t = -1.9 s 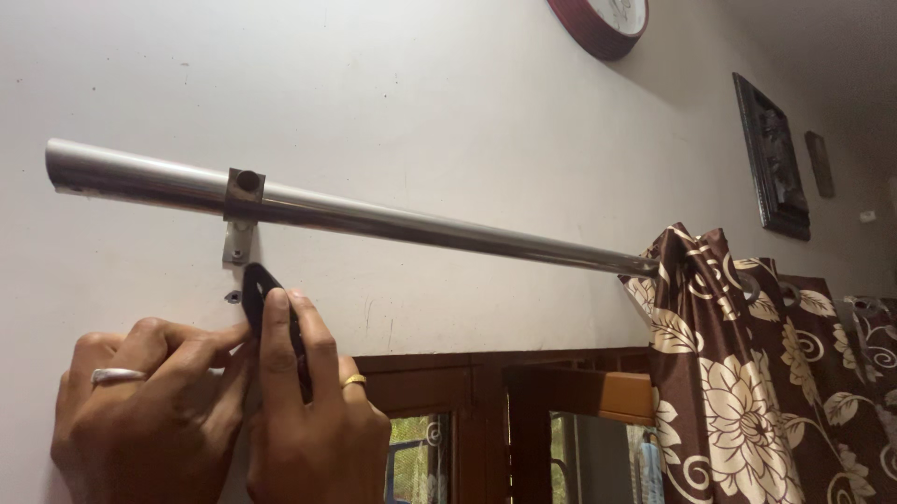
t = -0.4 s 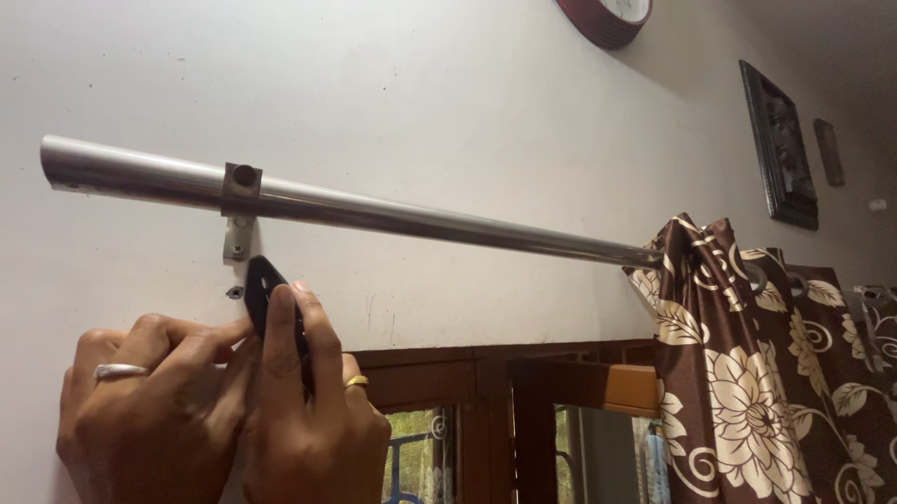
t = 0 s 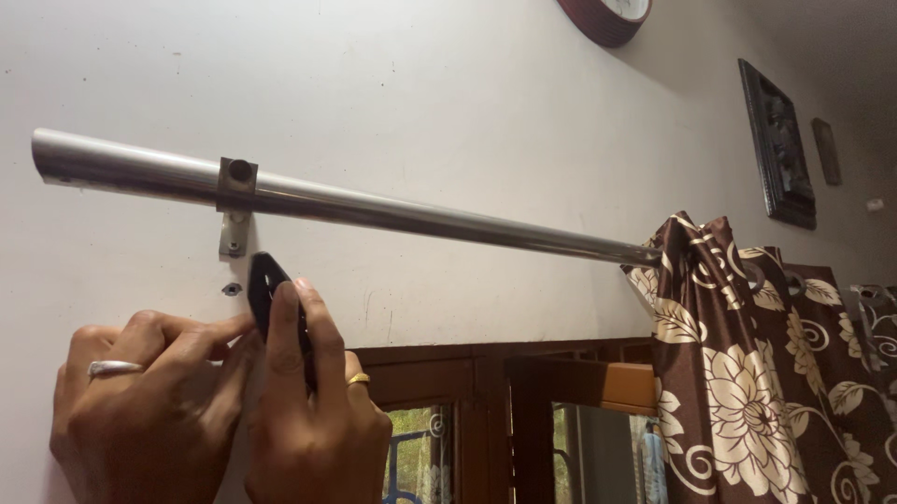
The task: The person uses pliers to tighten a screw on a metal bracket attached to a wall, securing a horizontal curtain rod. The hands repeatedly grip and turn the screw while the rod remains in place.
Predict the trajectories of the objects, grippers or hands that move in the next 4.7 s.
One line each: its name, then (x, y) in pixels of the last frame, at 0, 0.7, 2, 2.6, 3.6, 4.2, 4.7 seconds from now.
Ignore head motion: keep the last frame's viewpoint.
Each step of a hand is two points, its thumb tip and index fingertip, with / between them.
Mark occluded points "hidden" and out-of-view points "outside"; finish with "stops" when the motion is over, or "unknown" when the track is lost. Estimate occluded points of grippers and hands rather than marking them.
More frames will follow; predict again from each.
right hand: (275, 356)/(294, 282) (266, 349)/(286, 276) (274, 369)/(288, 290) (274, 369)/(288, 289) (266, 372)/(277, 284) (262, 371)/(274, 284) (265, 348)/(290, 277)

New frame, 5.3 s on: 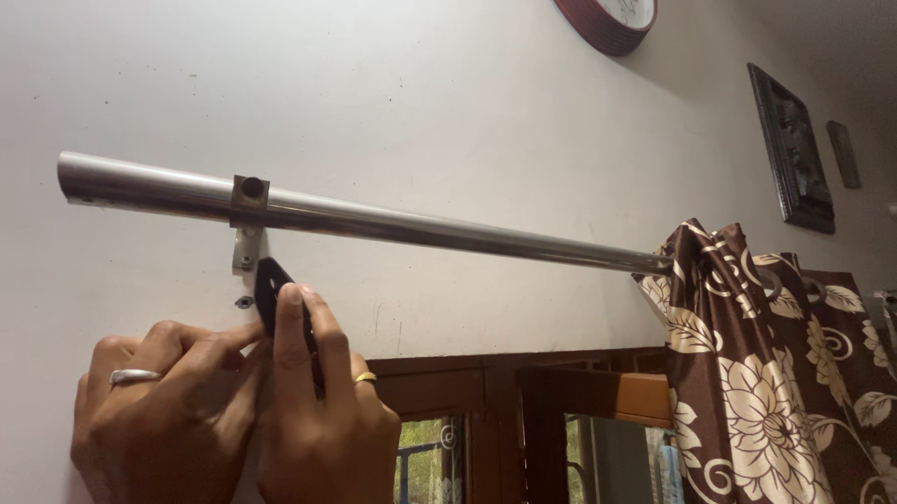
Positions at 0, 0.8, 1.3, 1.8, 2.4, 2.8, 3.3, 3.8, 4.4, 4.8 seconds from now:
black pliers with red handles: (287, 318) (284, 320) (285, 321) (278, 325) (286, 318) (295, 332) (282, 335) (308, 365) (288, 360) (288, 362)
right hand: (277, 356)/(298, 285) (280, 359)/(294, 287) (282, 365)/(295, 289) (281, 381)/(287, 294) (267, 360)/(297, 288) (283, 362)/(299, 305) (302, 384)/(293, 319) (326, 405)/(319, 347) (309, 405)/(291, 341) (304, 398)/(290, 342)

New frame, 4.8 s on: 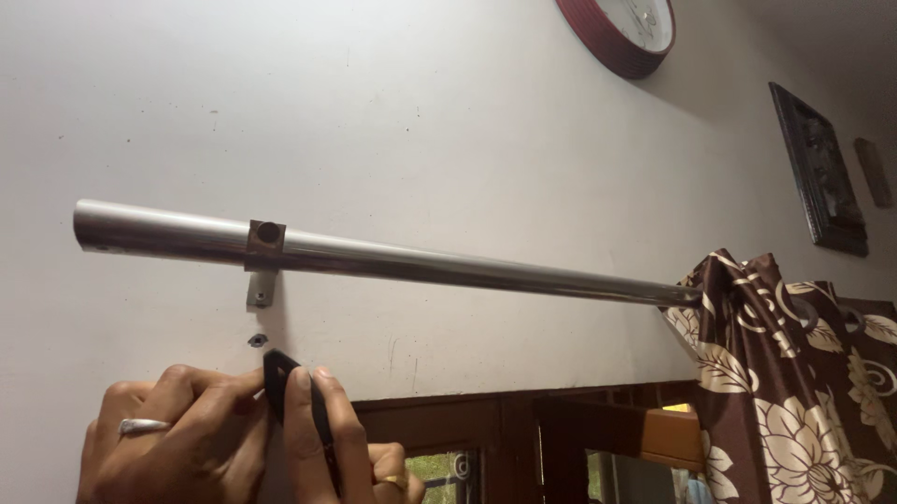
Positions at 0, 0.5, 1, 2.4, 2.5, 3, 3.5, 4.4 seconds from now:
black pliers with red handles: (294, 400) (296, 390) (305, 382) (303, 381) (293, 384) (299, 384) (311, 367) (301, 372)
left hand: (267, 414)/(259, 387) (252, 402)/(248, 379) (259, 407)/(254, 381) (259, 400)/(256, 374) (258, 399)/(253, 369) (264, 395)/(247, 383) (263, 388)/(240, 383) (296, 394)/(193, 354)
right hand: (310, 438)/(296, 380) (333, 439)/(297, 371) (311, 434)/(301, 365) (317, 431)/(309, 361) (315, 422)/(300, 359) (339, 405)/(314, 361) (339, 386)/(308, 339) (319, 398)/(304, 315)

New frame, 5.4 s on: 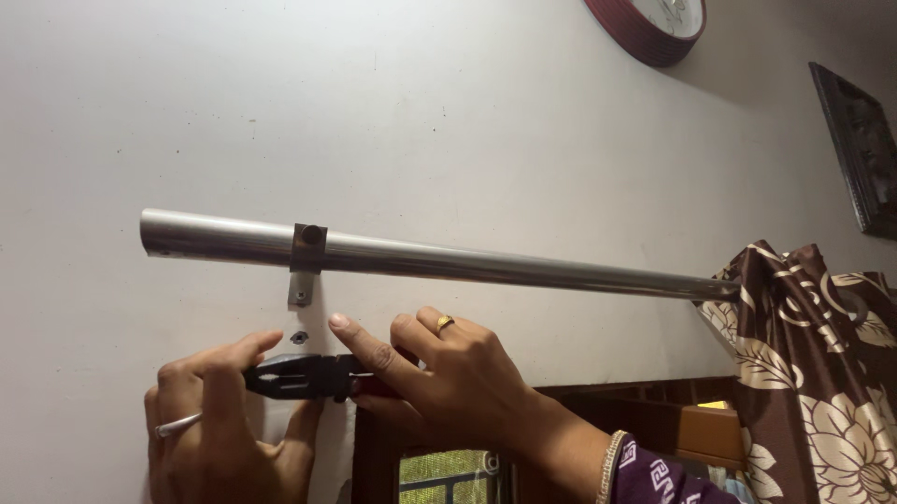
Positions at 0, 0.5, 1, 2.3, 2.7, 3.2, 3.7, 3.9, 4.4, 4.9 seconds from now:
black pliers with red handles: (336, 377) (336, 370) (336, 362) (339, 380) (341, 396) (339, 384) (338, 394) (345, 385) (310, 417) (336, 391)
left hand: (326, 405)/(268, 339) (324, 402)/(259, 337) (316, 392)/(255, 377) (310, 416)/(301, 416) (312, 423)/(289, 405) (299, 420)/(295, 402) (315, 418)/(288, 394) (307, 411)/(279, 392) (315, 433)/(292, 415) (326, 429)/(302, 419)
right hand: (351, 407)/(337, 321) (353, 398)/(343, 315) (350, 392)/(347, 304) (357, 420)/(346, 324) (367, 472)/(365, 386) (368, 426)/(353, 341) (379, 434)/(358, 347) (390, 445)/(362, 341) (349, 488)/(355, 431) (351, 440)/(374, 405)

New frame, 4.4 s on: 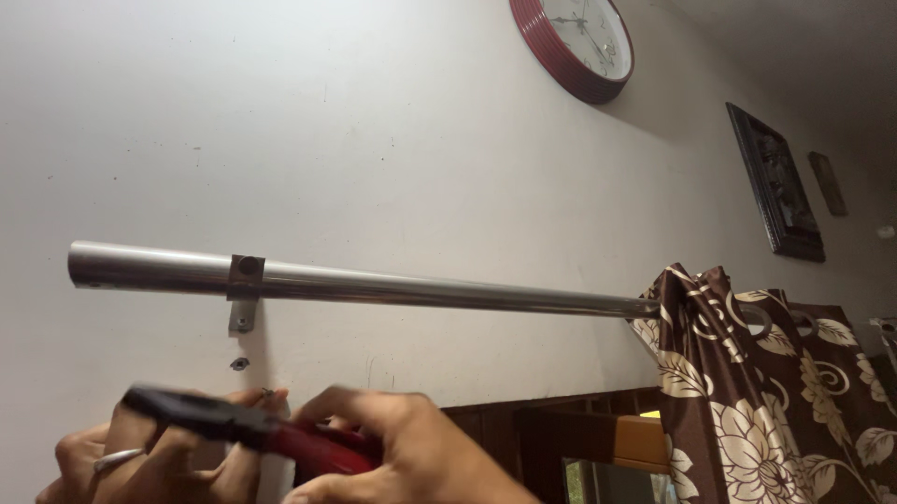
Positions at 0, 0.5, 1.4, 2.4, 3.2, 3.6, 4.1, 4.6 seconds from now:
black pliers with red handles: (256, 430) (284, 404) (296, 413) (302, 414) (297, 407) (296, 404) (286, 408) (275, 407)
left hand: (264, 450)/(240, 432) (275, 444)/(250, 435) (264, 429)/(221, 412) (252, 442)/(225, 422) (245, 433)/(234, 414) (249, 444)/(229, 428) (249, 431)/(221, 427) (240, 454)/(222, 447)
right hand: (295, 496)/(303, 442) (298, 450)/(323, 417) (319, 433)/(327, 418) (327, 433)/(332, 418) (322, 428)/(335, 414) (324, 421)/(337, 407) (311, 427)/(330, 400) (308, 424)/(313, 383)

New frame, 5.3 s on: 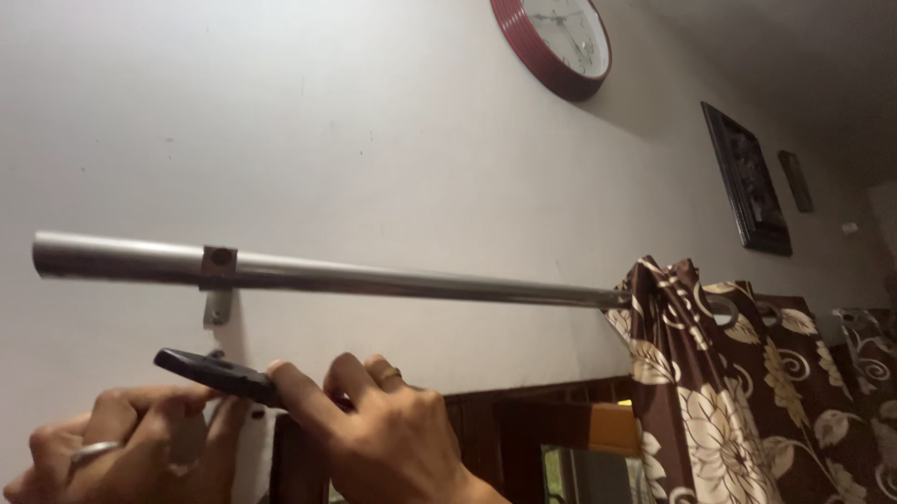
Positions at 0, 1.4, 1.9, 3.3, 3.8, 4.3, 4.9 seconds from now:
black pliers with red handles: (259, 386) (260, 406) (264, 413) (278, 418) stops
left hand: (219, 427)/(219, 407) (221, 412)/(195, 417) (228, 423)/(201, 416) (244, 413)/(211, 418) (240, 406)/(212, 405) (228, 418)/(205, 405) (239, 414)/(217, 408)
right hand: (306, 398)/(280, 361) (262, 449)/(257, 377) (257, 444)/(269, 392) (275, 470)/(297, 396) stops

